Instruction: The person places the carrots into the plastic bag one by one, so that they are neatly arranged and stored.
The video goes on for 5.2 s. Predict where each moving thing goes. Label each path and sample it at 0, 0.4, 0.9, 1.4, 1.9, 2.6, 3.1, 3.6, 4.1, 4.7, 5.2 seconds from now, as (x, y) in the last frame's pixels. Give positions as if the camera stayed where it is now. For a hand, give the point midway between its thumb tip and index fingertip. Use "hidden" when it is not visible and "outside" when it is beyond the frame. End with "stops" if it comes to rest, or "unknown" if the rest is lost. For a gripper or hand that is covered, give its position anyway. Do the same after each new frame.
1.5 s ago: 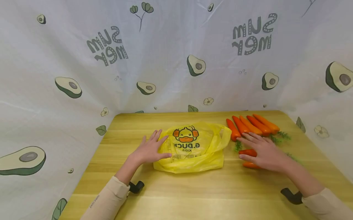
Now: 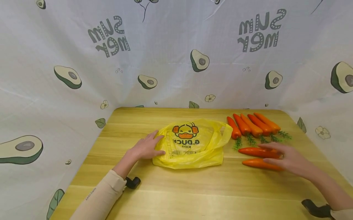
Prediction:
light orange carrot: (263, 164) (263, 164) (263, 164) (265, 164) (266, 165) (265, 163) (263, 162) (264, 161) (253, 157) (228, 144) (212, 135)

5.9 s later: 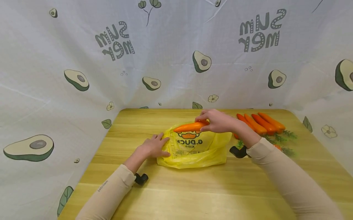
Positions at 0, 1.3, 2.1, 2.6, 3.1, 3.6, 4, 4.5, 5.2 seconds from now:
right hand: (204, 128) (201, 131) (201, 128) (202, 128) (203, 128) (212, 128) (224, 127) (242, 130) (257, 138)

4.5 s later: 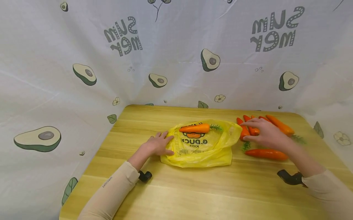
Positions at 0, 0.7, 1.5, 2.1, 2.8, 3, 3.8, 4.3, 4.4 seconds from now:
red-orange carrot: (267, 154) (267, 154) (267, 154) (263, 154) (263, 154) (264, 155) (265, 150) (262, 146) (262, 145)
right hand: (249, 133) (265, 143) (274, 151) (275, 154) (276, 156) (276, 155) (277, 152) (274, 147) (273, 147)

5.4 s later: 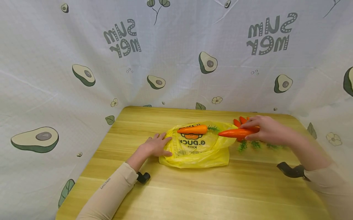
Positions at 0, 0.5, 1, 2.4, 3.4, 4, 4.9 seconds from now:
red-orange carrot: (239, 133) (219, 130) (205, 130) (193, 135) stops
right hand: (249, 136) (232, 132) (217, 130) (203, 137) (204, 137) (204, 134) (206, 133)

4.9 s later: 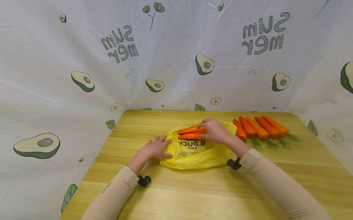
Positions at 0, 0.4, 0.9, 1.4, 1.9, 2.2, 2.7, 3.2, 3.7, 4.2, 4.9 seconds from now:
right hand: (205, 134) (213, 127) (229, 119) (242, 117) (247, 127) (247, 131) (249, 136) (251, 138) (250, 138) stops

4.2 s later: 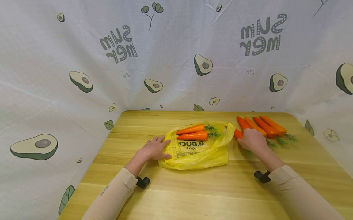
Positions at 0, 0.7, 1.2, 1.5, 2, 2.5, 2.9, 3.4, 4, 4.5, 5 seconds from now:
red-orange carrot: (237, 133) (237, 130) (239, 126) (241, 123) (240, 121) (236, 120) (230, 119) (219, 121) (201, 128) (195, 133) (194, 140)
right hand: (249, 137) (249, 135) (253, 130) (255, 128) (253, 125) (248, 123) (242, 122) (232, 123) (214, 128) (208, 134) (208, 139)

